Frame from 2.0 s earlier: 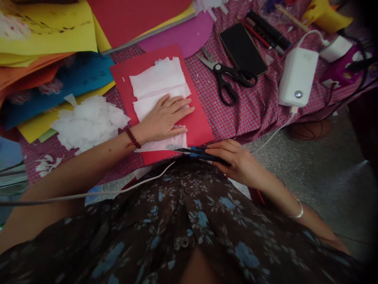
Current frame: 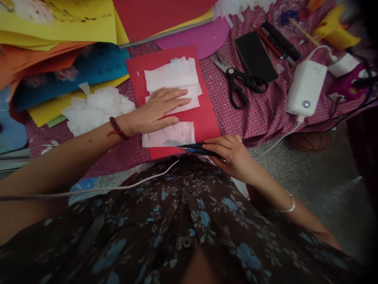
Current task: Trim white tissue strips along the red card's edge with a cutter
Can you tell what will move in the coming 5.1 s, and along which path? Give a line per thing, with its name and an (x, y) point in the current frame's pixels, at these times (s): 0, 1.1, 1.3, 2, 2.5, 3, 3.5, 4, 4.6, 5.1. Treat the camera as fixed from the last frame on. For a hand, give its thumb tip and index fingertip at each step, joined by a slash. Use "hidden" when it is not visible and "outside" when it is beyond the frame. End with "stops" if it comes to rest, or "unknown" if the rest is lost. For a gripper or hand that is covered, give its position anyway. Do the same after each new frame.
blue and black utility knife: (202, 150) (196, 153) (197, 152) (183, 149) (180, 150) (186, 151) (183, 151) (176, 151) (170, 155) (170, 163)
left hand: (180, 124)/(191, 105) (172, 130)/(178, 111) (171, 132)/(179, 112) (171, 132)/(179, 112) (172, 133)/(179, 112) (172, 132)/(179, 112) (172, 131)/(179, 112) (172, 129)/(179, 112) (172, 127)/(178, 111) (171, 126)/(177, 110)
right hand: (209, 155)/(200, 148) (206, 157)/(196, 151) (205, 155)/(196, 148) (194, 150)/(182, 145) (191, 153)/(181, 148) (198, 154)/(188, 148) (196, 153)/(186, 148) (189, 152)/(178, 147) (186, 158)/(175, 152) (187, 168)/(178, 162)

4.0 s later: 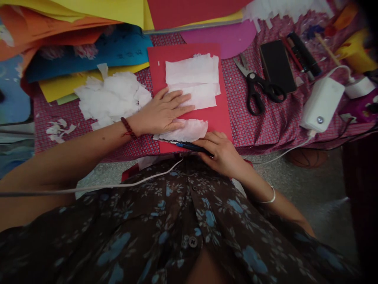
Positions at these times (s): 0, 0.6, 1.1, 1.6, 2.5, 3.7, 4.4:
blue and black utility knife: (190, 147) (185, 150) (184, 158) (234, 125) (238, 118) (250, 118) (250, 118)
white tissue strip with a small tear: (181, 133) (181, 133) (181, 133) (187, 133) (181, 133) (182, 132) (200, 125)
white tissue strip: hidden hidden hidden hidden (159, 39) (195, 72) (195, 72)
left hand: (186, 125)/(193, 108) (185, 123)/(192, 108) (184, 121)/(192, 106) (178, 132)/(181, 129) (158, 28)/(149, 37) (169, 145)/(170, 134) (189, 138)/(189, 125)
right hand: (199, 151)/(188, 144) (196, 156)/(185, 149) (196, 166)/(188, 159) (239, 139)/(237, 128) (242, 131)/(239, 121) (204, 137)/(199, 140) (226, 126)/(224, 128)

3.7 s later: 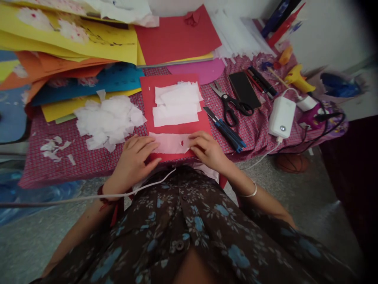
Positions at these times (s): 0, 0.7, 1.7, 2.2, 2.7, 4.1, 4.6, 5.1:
white tissue strip with a small tear: (170, 143) (186, 136) (181, 145) (178, 145) (179, 145) (176, 146) (176, 146) (186, 144)
left hand: (159, 155)/(161, 146) (178, 149)/(178, 137) (160, 149)/(161, 149) (161, 147)/(162, 143) (162, 145)/(166, 140) (153, 150)/(161, 148) (171, 169)/(171, 148) (178, 148)/(177, 148)
right hand: (191, 147)/(187, 150) (208, 136)/(207, 138) (202, 144)/(202, 150) (200, 141)/(200, 146) (199, 142)/(200, 143) (189, 169)/(181, 145) (190, 167)/(181, 145) (209, 149)/(201, 136)

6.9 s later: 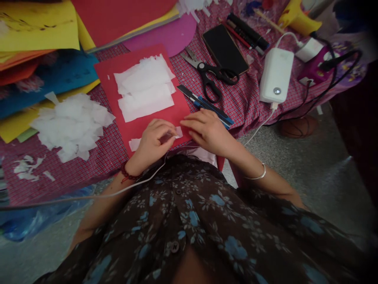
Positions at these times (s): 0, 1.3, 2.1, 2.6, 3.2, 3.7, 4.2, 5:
blue and black utility knife: (207, 106) (194, 131) (196, 133) (197, 139) (197, 142) (194, 138) (193, 137) (190, 136)
white tissue strip with a small tear: (165, 137) (164, 137) (153, 142) stops
left hand: (174, 136)/(176, 136) (168, 142)/(169, 145) (179, 128)/(180, 108) (179, 131)/(186, 111) (182, 128)/(185, 111) (178, 129)/(185, 115) (166, 132)/(172, 114) (168, 130)/(173, 115)
right hand: (190, 128)/(180, 122) (209, 132)/(194, 126) (211, 134)/(193, 129) (208, 145)/(196, 136) (211, 146)/(198, 137) (206, 142)/(193, 134) (205, 140)/(192, 133) (203, 138)/(188, 132)

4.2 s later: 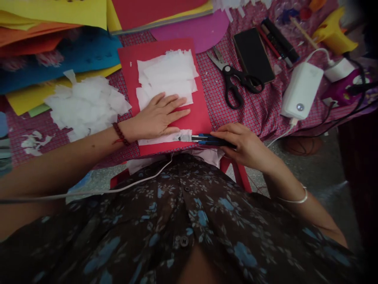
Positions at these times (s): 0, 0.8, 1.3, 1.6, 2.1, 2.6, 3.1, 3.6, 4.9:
blue and black utility knife: (208, 140) (206, 138) (206, 143) (207, 146) (209, 142) (204, 140) (201, 145) stops
left hand: (180, 130)/(187, 112) (182, 128)/(189, 113) (182, 129)/(188, 112) (181, 129)/(187, 112) (181, 130)/(187, 112) (182, 131)/(187, 112) (181, 132)/(187, 112) (167, 131)/(175, 111) (164, 134)/(172, 114)
right hand: (219, 144)/(206, 135) (217, 141)/(203, 133) (216, 149)/(203, 139) (221, 151)/(207, 142) (218, 148)/(207, 138) (212, 144)/(199, 135) (207, 150)/(198, 141) (209, 149)/(199, 141) (205, 145)/(193, 138)

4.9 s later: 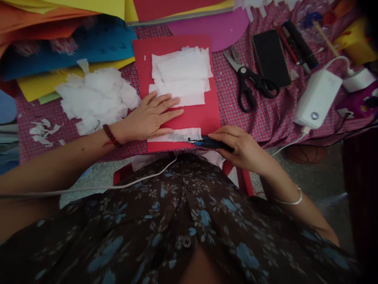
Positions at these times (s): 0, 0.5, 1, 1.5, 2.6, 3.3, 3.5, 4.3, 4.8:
blue and black utility knife: (209, 144) (202, 141) (197, 153) (198, 151) (197, 146) (195, 150) (194, 149) (191, 144) (187, 143)
right hand: (214, 147)/(203, 138) (209, 144)/(196, 137) (206, 163)/(198, 151) (208, 158)/(199, 147) (203, 152)/(195, 141) (205, 158)/(198, 147) (203, 155)/(193, 144) (199, 148)/(188, 138) (195, 146)/(184, 138)

